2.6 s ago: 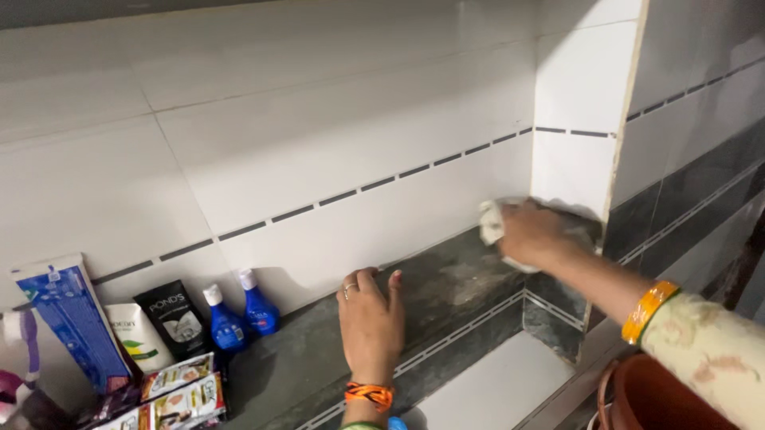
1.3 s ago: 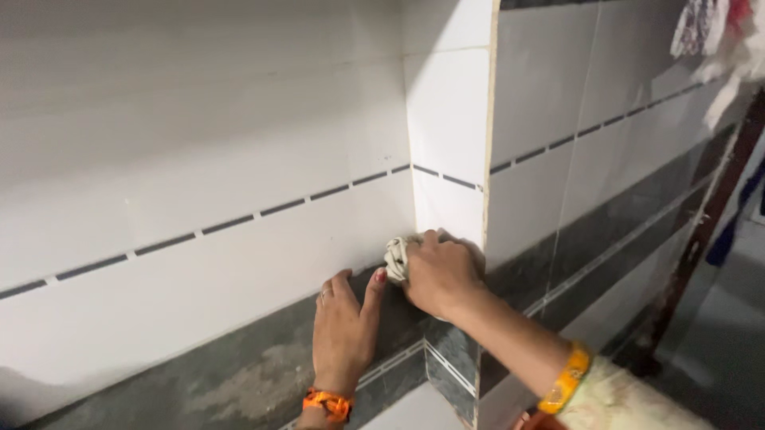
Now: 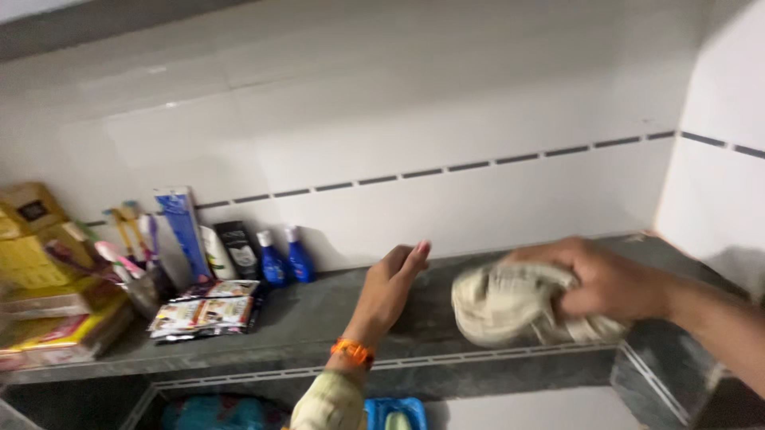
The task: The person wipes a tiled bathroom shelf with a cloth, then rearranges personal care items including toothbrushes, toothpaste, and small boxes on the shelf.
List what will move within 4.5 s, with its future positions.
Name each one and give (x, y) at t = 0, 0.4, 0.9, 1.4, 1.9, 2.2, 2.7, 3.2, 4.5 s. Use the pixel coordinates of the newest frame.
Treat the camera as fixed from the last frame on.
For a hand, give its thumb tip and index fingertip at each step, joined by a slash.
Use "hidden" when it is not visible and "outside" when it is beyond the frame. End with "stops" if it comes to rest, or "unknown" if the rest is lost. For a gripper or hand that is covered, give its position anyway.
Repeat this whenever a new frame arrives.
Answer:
cream cloth: (520, 305) (400, 308) (462, 281) stops
strip of white shampoo sachets: (201, 315) (201, 315) (201, 315) (195, 316) (188, 318) (187, 319) (172, 323) (201, 321) (207, 325)
left hand: (419, 247)/(418, 261) (350, 276)/(360, 276) (114, 308)/(107, 298) (145, 324)/(139, 311) (145, 323)/(142, 309) (144, 324)/(139, 310) (132, 329)/(111, 308) (174, 321)/(156, 287) (184, 316)/(189, 289)
right hand: (544, 312)/(489, 281) (418, 337)/(397, 298) (363, 279)/(365, 242) (245, 330)/(266, 284) (221, 332)/(238, 292) (221, 332)/(240, 292) (206, 343)/(232, 288) (218, 352)/(248, 284) (208, 361)/(224, 300)

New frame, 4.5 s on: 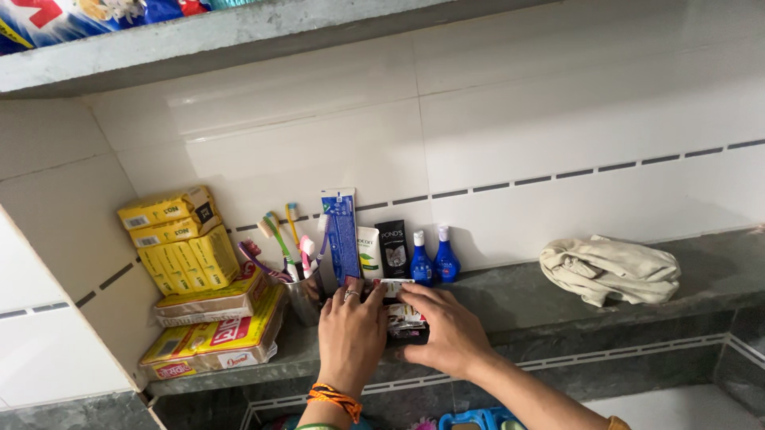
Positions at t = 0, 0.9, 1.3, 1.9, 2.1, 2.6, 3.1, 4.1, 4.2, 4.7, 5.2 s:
strip of white shampoo sachets: (400, 317) (402, 315) (405, 316) (404, 312) (395, 311) (386, 307) (388, 306) (388, 303) (389, 303) (388, 306) (379, 307)
left hand: (381, 306)/(378, 281) (383, 310)/(380, 290) (386, 312)/(385, 286) (390, 310)/(384, 284) (384, 302)/(377, 281) (384, 334)/(377, 278) (380, 325)/(372, 281) (378, 317)/(371, 280) (378, 317)/(371, 279) (376, 304)/(358, 274) (343, 334)/(342, 315)
right hand: (408, 352)/(404, 293) (413, 304)/(410, 265) (396, 303)/(389, 277) (401, 342)/(386, 281) (402, 343)/(388, 287) (408, 336)/(391, 288) (408, 332)/(386, 284) (405, 322)/(387, 288) (405, 322)/(386, 289) (401, 314)/(383, 286) (425, 330)/(412, 298)

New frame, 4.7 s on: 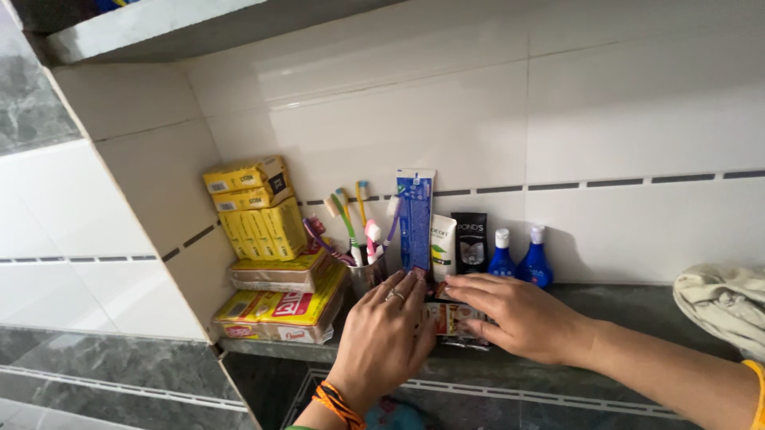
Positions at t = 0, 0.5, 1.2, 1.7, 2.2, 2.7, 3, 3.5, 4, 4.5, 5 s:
strip of white shampoo sachets: (448, 320) (439, 320) (432, 321) (433, 319) (443, 321) (442, 324) (443, 324) (446, 323) stops
left hand: (435, 315)/(419, 275) (394, 340)/(395, 319) (394, 344)/(388, 321) (403, 348)/(393, 317) (429, 352)/(424, 315) (428, 350)/(421, 307) (430, 350)/(414, 300) (433, 343)/(421, 297) (427, 340)/(418, 291) (428, 350)/(418, 290) (425, 352)/(416, 291)
right hand: (463, 327)/(447, 290) (491, 352)/(480, 313) (486, 337)/(471, 321) (482, 346)/(469, 319) (468, 308)/(456, 285) (465, 313)/(446, 297) (464, 315)/(446, 302) (450, 342)/(441, 297) (452, 346)/(439, 290) (464, 363)/(442, 292) (462, 352)/(446, 287)

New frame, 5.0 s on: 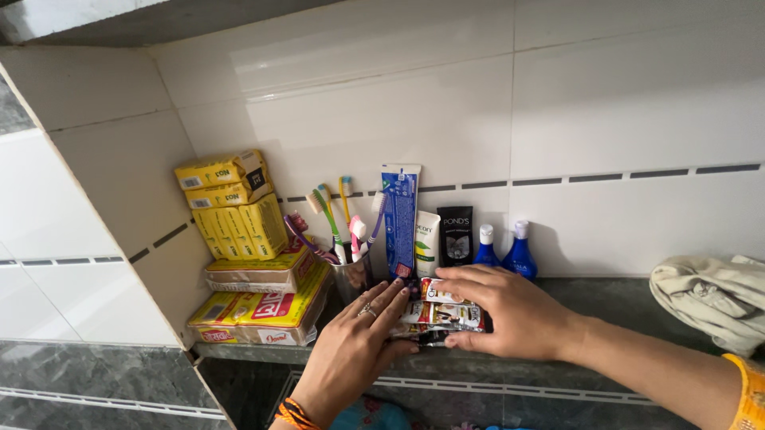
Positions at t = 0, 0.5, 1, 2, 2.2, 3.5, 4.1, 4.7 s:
left hand: (414, 348)/(404, 288) (420, 347)/(411, 286) (432, 343)/(427, 285) (431, 342)/(431, 298) (433, 347)/(432, 297) (438, 352)/(427, 288) (434, 347)/(424, 291) (423, 352)/(411, 302)
right hand: (451, 347)/(434, 282) (505, 317)/(500, 299) (500, 332)/(492, 312) (503, 334)/(486, 302) (500, 334)/(487, 304) (496, 336)/(481, 302) (475, 365)/(477, 302) (475, 342)/(476, 296)

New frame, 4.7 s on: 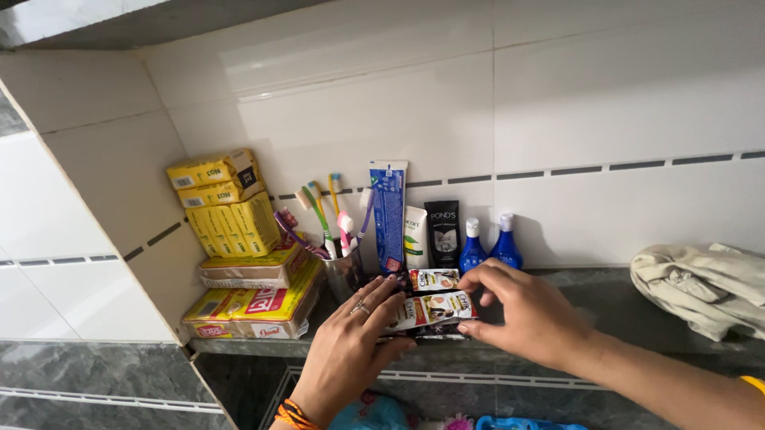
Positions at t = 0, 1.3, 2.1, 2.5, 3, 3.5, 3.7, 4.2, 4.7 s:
left hand: (412, 342)/(399, 294) (381, 334)/(368, 309) (387, 335)/(370, 300) (406, 300)/(384, 275) (421, 305)/(390, 289) (402, 292)/(381, 275) (307, 260)/(298, 253) (263, 223)/(245, 187) (265, 221)/(264, 212)
right hand: (463, 332)/(464, 287) (456, 322)/(449, 288) (457, 322)/(458, 283) (479, 299)/(471, 269) (468, 311)/(459, 276) (471, 299)/(467, 257) (464, 275)/(458, 227) (313, 242)/(299, 185) (274, 217)/(280, 200)

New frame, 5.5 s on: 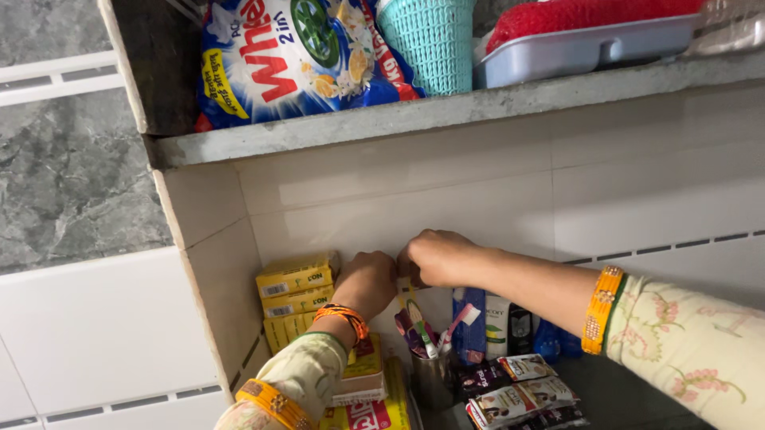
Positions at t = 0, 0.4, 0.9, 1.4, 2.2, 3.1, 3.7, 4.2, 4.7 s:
yellow toothbrush with peach bristles: (402, 299) (401, 303) (401, 304) (400, 306) (399, 310) hidden hidden (408, 320) (396, 298)
left hand: (394, 282)/(394, 276) (390, 278)/(390, 277) (386, 282)/(384, 276) (391, 298)/(389, 292) (398, 304)/(388, 285) (435, 309)/(427, 295) (422, 324)/(402, 293) (399, 319)/(399, 307) (396, 304)/(389, 307)
right hand: (415, 279)/(399, 275) (420, 277)/(405, 263) (423, 279)/(419, 275) (429, 277)/(413, 278) (414, 285)/(395, 275) (458, 287)/(444, 285) (422, 319)/(404, 294) (437, 313)/(418, 303) (410, 301)/(406, 288)

